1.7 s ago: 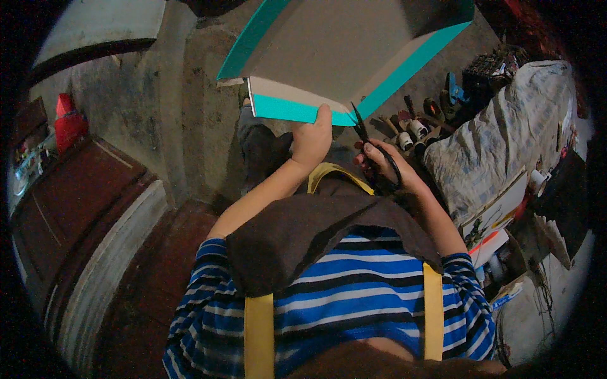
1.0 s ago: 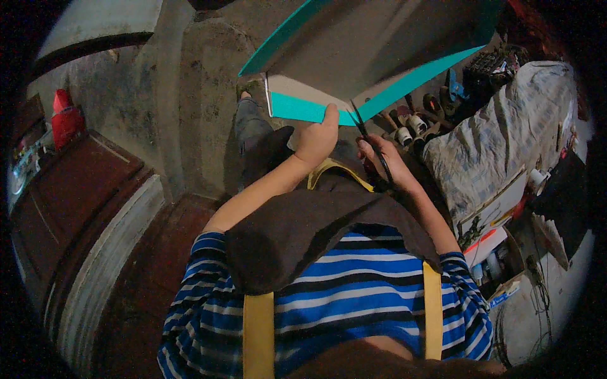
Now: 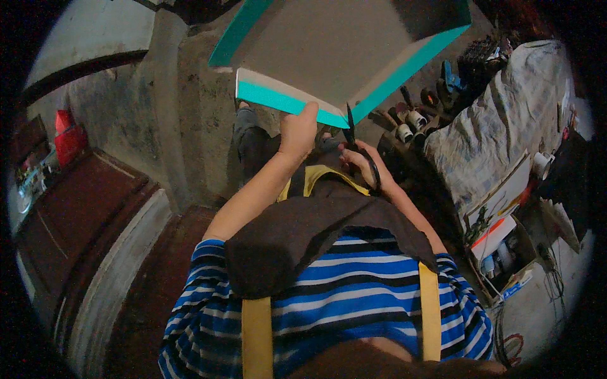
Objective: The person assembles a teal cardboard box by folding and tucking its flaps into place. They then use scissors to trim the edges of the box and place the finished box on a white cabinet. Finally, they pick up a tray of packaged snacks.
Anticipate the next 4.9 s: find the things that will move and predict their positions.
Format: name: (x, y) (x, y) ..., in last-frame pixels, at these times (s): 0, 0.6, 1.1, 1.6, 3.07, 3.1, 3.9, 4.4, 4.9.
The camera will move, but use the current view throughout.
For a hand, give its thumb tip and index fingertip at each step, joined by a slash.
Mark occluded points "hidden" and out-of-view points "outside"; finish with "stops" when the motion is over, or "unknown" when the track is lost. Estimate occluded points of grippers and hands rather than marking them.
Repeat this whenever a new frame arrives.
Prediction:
teal cardboard box lid: (337, 47) (358, 50) (367, 45) (355, 32) outside outside hidden hidden hidden
black scissors: (355, 147) (352, 145) (356, 147) (374, 155) (498, 237) (498, 237) hidden hidden hidden
left hand: (316, 105)/(317, 115) (317, 112)/(314, 113) (314, 85)/(316, 84) (315, 86)/(311, 84) outside outside unknown
right hand: (344, 151)/(341, 150) (342, 150)/(340, 155) (345, 157)/(342, 155) (365, 164)/(365, 155) (496, 112)/(495, 114) (497, 108)/(496, 109) (505, 23)/(503, 25) unknown

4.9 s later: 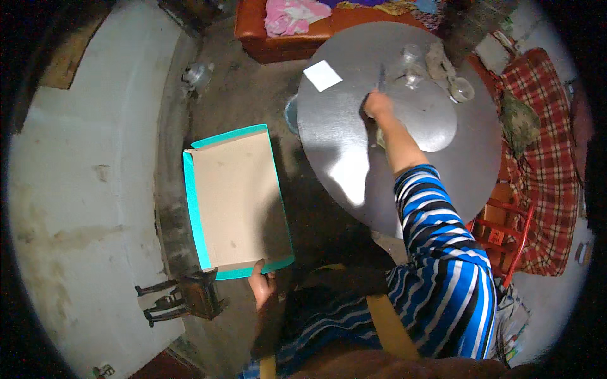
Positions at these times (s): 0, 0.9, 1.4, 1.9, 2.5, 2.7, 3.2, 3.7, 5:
teal cardboard box lid: (237, 203) (408, 174) (423, 193) (416, 192) (418, 202) (418, 202) (418, 203) (418, 203) (421, 196)
kitchen knife with wooden handle: (380, 85) (467, 270) (401, 245) (375, 231) (380, 242) (383, 243) (383, 242) (384, 241) (383, 221)
left hand: (258, 260)/(263, 262) (347, 219)/(352, 211) (383, 196)/(381, 193) (376, 192)/(377, 186) (385, 211)/(384, 190) (378, 232)/(386, 228) (381, 232)/(382, 229) (380, 235)/(382, 231) (377, 229)/(384, 222)
right hand: (371, 101)/(374, 98) (437, 280)/(441, 274) (381, 268)/(386, 263) (357, 252)/(366, 248) (358, 258)/(364, 257) (359, 259)/(365, 258) (361, 258)/(366, 260) (363, 254)/(369, 256) (363, 242)/(369, 242)

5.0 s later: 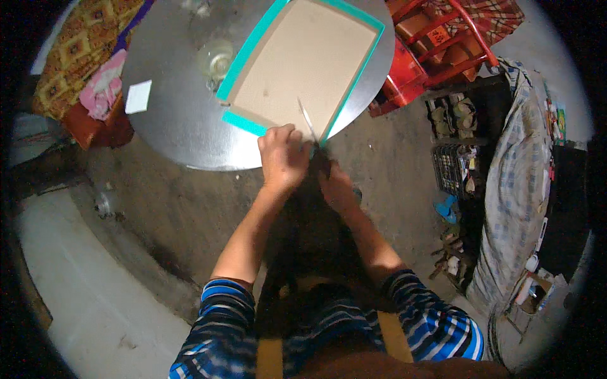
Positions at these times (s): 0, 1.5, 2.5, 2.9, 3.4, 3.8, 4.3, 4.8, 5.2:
teal cardboard box lid: (302, 71) (235, 131) (230, 122) (231, 122) (230, 123) (231, 115) (234, 113) (230, 117) (233, 123)
kitchen knife with wooden handle: (313, 135) (360, 119) (329, 117) (329, 117) (320, 110) (310, 115) (332, 134) (307, 116) (318, 122)
left hand: (306, 148)/(301, 135) (289, 152)/(289, 152) (301, 136)/(300, 137) (302, 137)/(300, 137) (300, 135)/(298, 135) (297, 135)/(295, 135) (298, 134)/(294, 136) (300, 133)/(296, 134) (306, 135)/(302, 141)
right hand: (320, 172)/(327, 165) (379, 156)/(380, 148) (356, 142)/(362, 139) (355, 143)/(362, 138) (348, 137)/(357, 133) (339, 140)/(349, 133) (351, 155)/(359, 148) (334, 144)/(344, 138) (343, 148)/(352, 144)

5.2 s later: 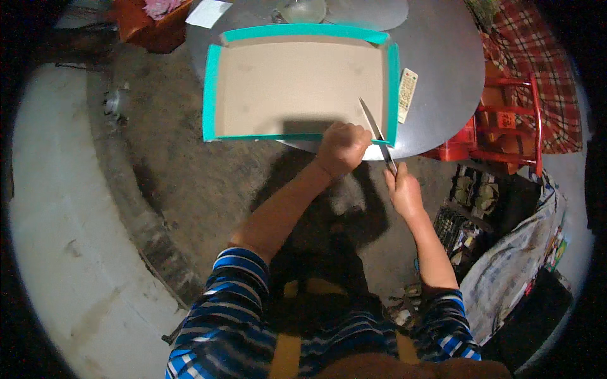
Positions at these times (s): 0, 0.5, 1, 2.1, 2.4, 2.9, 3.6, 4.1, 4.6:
teal cardboard box lid: (302, 87) (302, 89) (241, 234) (242, 221) (174, 265) (180, 348) outside outside outside
kitchen knife with wooden handle: (378, 135) (407, 201) (445, 96) hidden hidden hidden hidden hidden hidden
left hand: (367, 143)/(361, 146) (354, 159)/(353, 160) (279, 288)/(276, 278) (271, 266)/(261, 268) (230, 301)/(224, 308) (264, 372)/(249, 371) outside outside outside
right hand: (388, 173)/(397, 173) (408, 233)/(416, 229) (441, 123)/(451, 120) (350, 7)/(347, 7) outside (248, 287)/(157, 335) outside outside outside

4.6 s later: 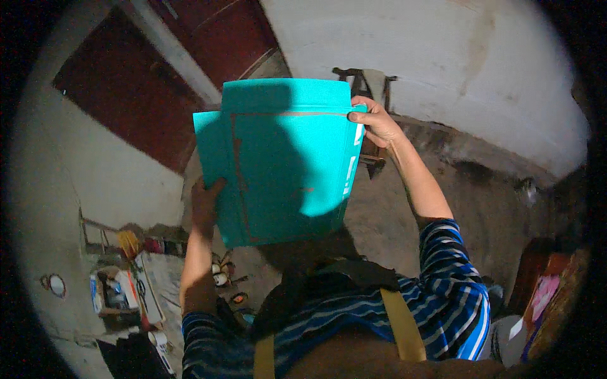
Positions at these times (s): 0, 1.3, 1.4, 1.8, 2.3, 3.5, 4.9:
teal cardboard box lid: (283, 166) (208, 151) (210, 142) (227, 105) (219, 41) outside outside
left hand: (224, 180)/(224, 171) (187, 162)/(187, 163) (187, 150)/(188, 150) (201, 101)/(205, 104) (206, 50)/(210, 52) (241, 3)/(243, 5) outside
right hand: (349, 115)/(346, 108) (236, 140)/(239, 140) (238, 137)/(241, 138) (260, 112)/(264, 114) (229, 33)/(230, 31) outside outside/(355, 1)

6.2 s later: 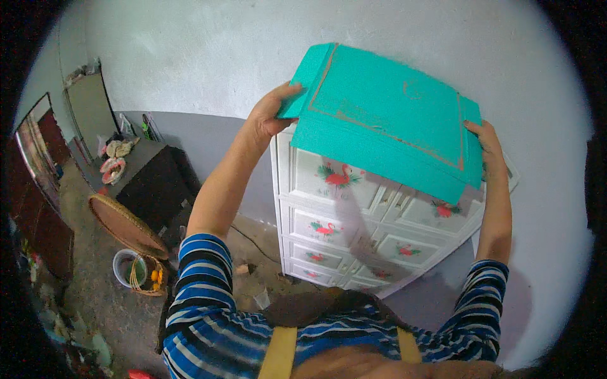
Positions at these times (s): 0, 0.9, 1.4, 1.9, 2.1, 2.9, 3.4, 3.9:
teal cardboard box lid: (387, 118) (366, 119) (358, 117) (358, 124) (352, 117) (350, 119) (347, 116) (338, 109)
left hand: (293, 81)/(302, 84) (301, 109)/(293, 106) (362, 143)/(356, 122) (271, 86)/(272, 83) (274, 94)/(275, 96) (287, 111)/(288, 99) (268, 111)/(274, 99) (267, 101)/(271, 91)
right hand: (466, 122)/(464, 122) (419, 117)/(422, 114) (413, 117)/(420, 112) (416, 117)/(428, 112) (416, 118)/(426, 111) (417, 119)/(427, 113) (414, 117)/(423, 109) (403, 106)/(413, 102)

